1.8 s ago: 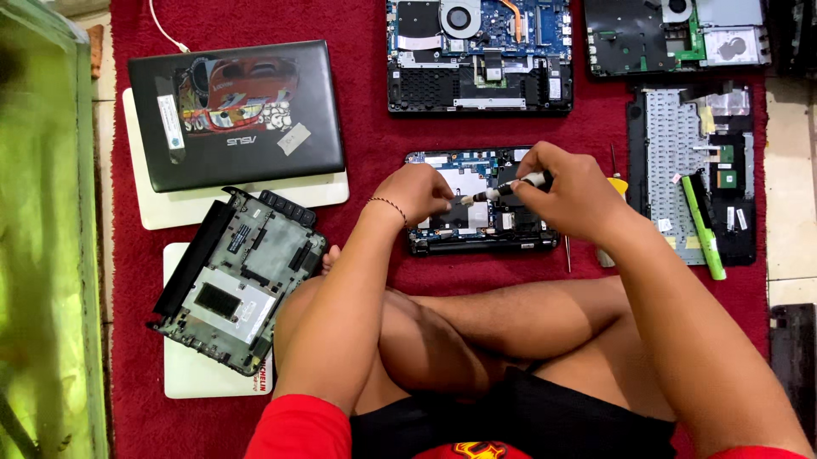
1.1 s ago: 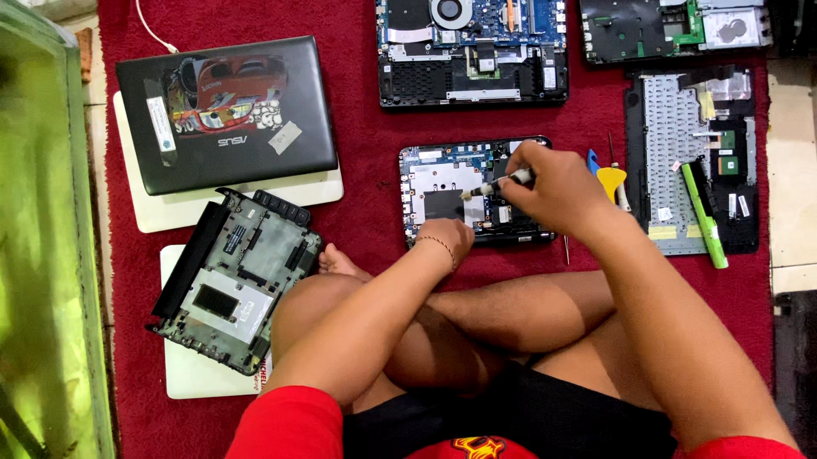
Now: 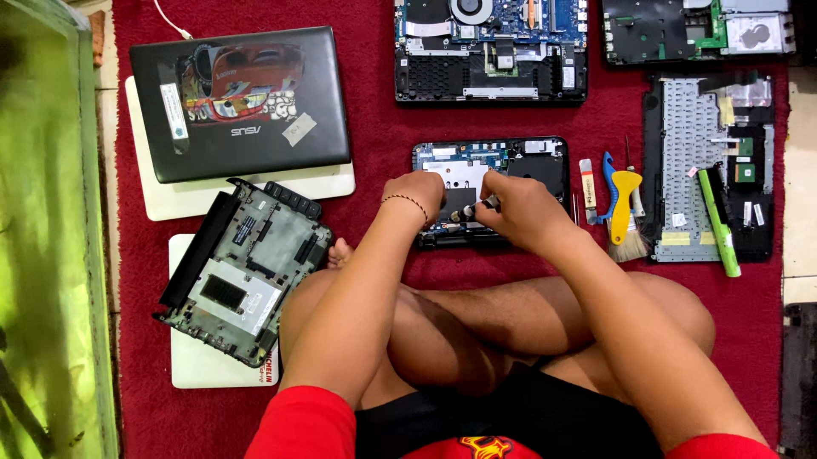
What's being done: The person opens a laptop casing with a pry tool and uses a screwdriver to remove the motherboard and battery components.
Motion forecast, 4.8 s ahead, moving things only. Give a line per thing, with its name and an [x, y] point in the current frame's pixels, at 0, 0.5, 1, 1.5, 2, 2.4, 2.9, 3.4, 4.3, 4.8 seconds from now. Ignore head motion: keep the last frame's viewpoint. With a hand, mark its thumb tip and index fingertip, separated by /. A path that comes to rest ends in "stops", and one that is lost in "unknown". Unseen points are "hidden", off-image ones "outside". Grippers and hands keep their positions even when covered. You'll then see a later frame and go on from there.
precision screwdriver: [476, 208] [476, 209] [468, 217] [456, 216] [452, 221] [454, 221] [458, 218] [463, 217] [506, 206] [520, 206]
left hand: [429, 202]/[431, 199] [427, 203]/[429, 198] [428, 203]/[429, 199] [417, 198]/[419, 196] [421, 191]/[416, 190] [414, 189]/[411, 190] [414, 185]/[414, 188] [414, 192]/[410, 192] [440, 211]/[447, 204] [454, 217]/[456, 217]
right hand: [480, 206]/[486, 198] [478, 207]/[483, 201] [474, 226]/[462, 214] [466, 219]/[456, 216] [458, 226]/[449, 222] [459, 219]/[445, 202] [468, 214]/[453, 196] [469, 215]/[464, 197] [512, 211]/[513, 199] [536, 207]/[535, 198]

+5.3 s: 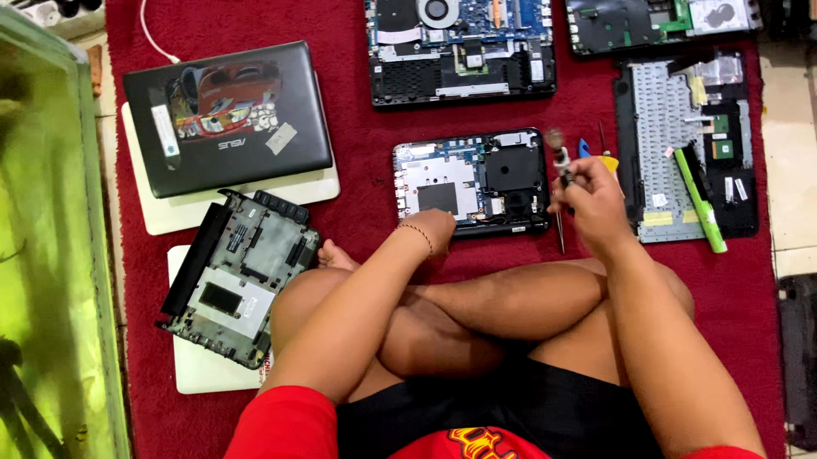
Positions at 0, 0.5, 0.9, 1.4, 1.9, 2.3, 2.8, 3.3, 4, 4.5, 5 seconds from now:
precision screwdriver: [563, 168] [581, 159] [571, 167] stops
silver and black heatsink plate: [439, 189] [439, 189] [439, 189] [443, 192] [441, 192] [440, 179] [465, 163] [469, 167] [287, 245] [276, 241] [267, 248]
left hand: [447, 251]/[441, 239] [437, 241]/[433, 246] [422, 215]/[419, 203] [407, 188]/[405, 169] [411, 193]/[409, 164] [407, 174]/[406, 161] [438, 199]/[443, 148] [437, 172]/[422, 125] [220, 257]/[220, 269] [208, 223]/[207, 237] [433, 185]/[412, 163]
right hand: [564, 189]/[569, 172] [579, 166]/[584, 163] [569, 178]/[584, 169] [479, 214]/[480, 204] [474, 213]/[478, 200] [486, 193]/[485, 187] [505, 166]/[519, 153] [503, 168]/[518, 136] [299, 221]/[289, 199] [318, 210]/[313, 193] [564, 178]/[570, 163]

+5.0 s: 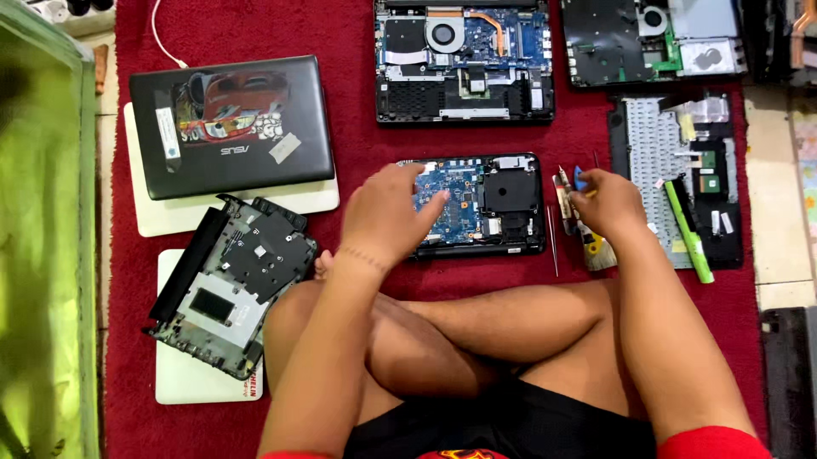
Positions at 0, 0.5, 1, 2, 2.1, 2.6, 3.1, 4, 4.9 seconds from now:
precision screwdriver: [571, 195] [597, 162] [577, 143] [525, 145] [529, 133] [526, 154] [511, 163] [498, 161] [495, 166]
flat metal pry tool with cream label: [563, 204] [587, 175] [601, 121] stops
left hand: [443, 196]/[423, 173] [476, 241]/[473, 213] [480, 213]/[477, 188] [483, 242]/[491, 199] [481, 249]/[491, 203] [484, 238]/[487, 202] stops
right hand: [573, 196]/[579, 181] [595, 174]/[603, 166] [578, 153]/[578, 140] [537, 169]/[530, 137] [539, 155]/[538, 129] [523, 160]/[528, 149] [511, 165]/[519, 158] [499, 166]/[502, 159] [500, 167]/[505, 163]

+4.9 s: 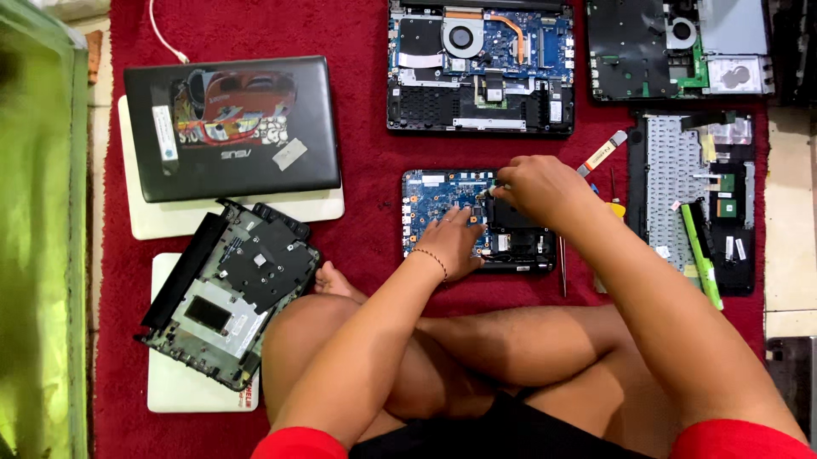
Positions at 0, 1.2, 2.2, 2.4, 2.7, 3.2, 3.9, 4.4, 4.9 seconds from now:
precision screwdriver: [498, 190] [490, 191] [498, 187] [499, 188] [509, 186] [511, 183] [514, 177] [514, 167] [507, 169]
left hand: [482, 262]/[484, 228] [465, 229]/[471, 201] [464, 226]/[460, 217] [461, 221]/[456, 212] [453, 208]/[454, 200] [460, 203]/[464, 200] [470, 273]/[462, 276] [463, 272]/[459, 278] [480, 249]/[482, 244]
right hand: [503, 192]/[508, 187] [492, 185]/[495, 157] [507, 199]/[500, 166] [507, 201]/[503, 174] [512, 189]/[518, 180] [523, 185]/[526, 174] [517, 177]/[522, 169] [518, 167]/[525, 161] [508, 170]/[517, 165]

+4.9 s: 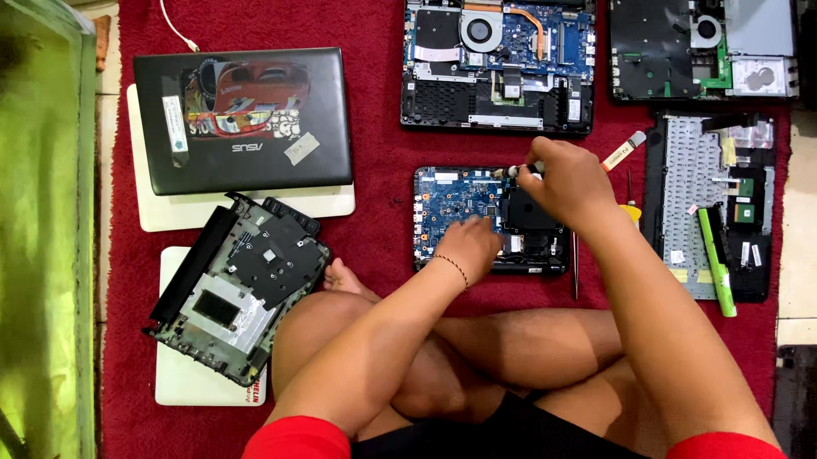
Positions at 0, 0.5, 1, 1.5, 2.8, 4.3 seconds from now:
precision screwdriver: [522, 170] [505, 168] [511, 163] [509, 162] [519, 160] [538, 228]
left hand: [491, 250]/[493, 245] [482, 269]/[490, 226] [476, 235]/[482, 204] [437, 206]/[434, 180] [436, 206]/[436, 179] [441, 238]/[434, 229]
right hand: [523, 171]/[533, 165] [505, 158]/[525, 155] [517, 156]/[519, 145] [518, 151]/[521, 131] [526, 162]/[527, 146] [546, 232]/[551, 217]

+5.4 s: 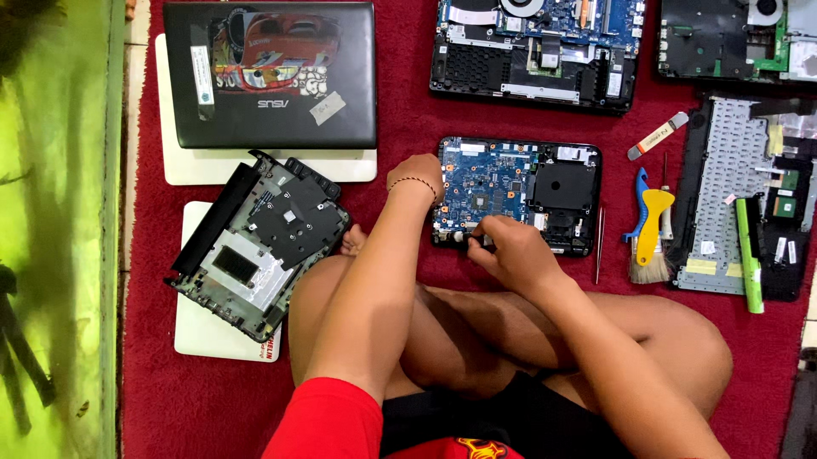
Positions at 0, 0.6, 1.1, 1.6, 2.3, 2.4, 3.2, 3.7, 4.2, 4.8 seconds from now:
precision screwdriver: [472, 233] [446, 237] [438, 234] [436, 235] [437, 232] [437, 232] [437, 235] [468, 237] [576, 218] [689, 185]
left hand: [432, 184]/[428, 180] [434, 189]/[427, 181] [434, 190]/[427, 182] [434, 194]/[426, 183] [431, 190]/[428, 184] [433, 190]/[428, 182] [431, 190]/[429, 181] [435, 189]/[426, 181] [501, 213]/[510, 211] [487, 245]/[476, 246]
right hand: [471, 241]/[476, 237] [444, 249]/[444, 252] [458, 236]/[454, 233] [451, 250]/[438, 224] [459, 244]/[447, 234] [456, 251]/[447, 231] [459, 256]/[441, 231] [476, 249]/[479, 235] [595, 228]/[603, 218] [684, 213]/[705, 211]

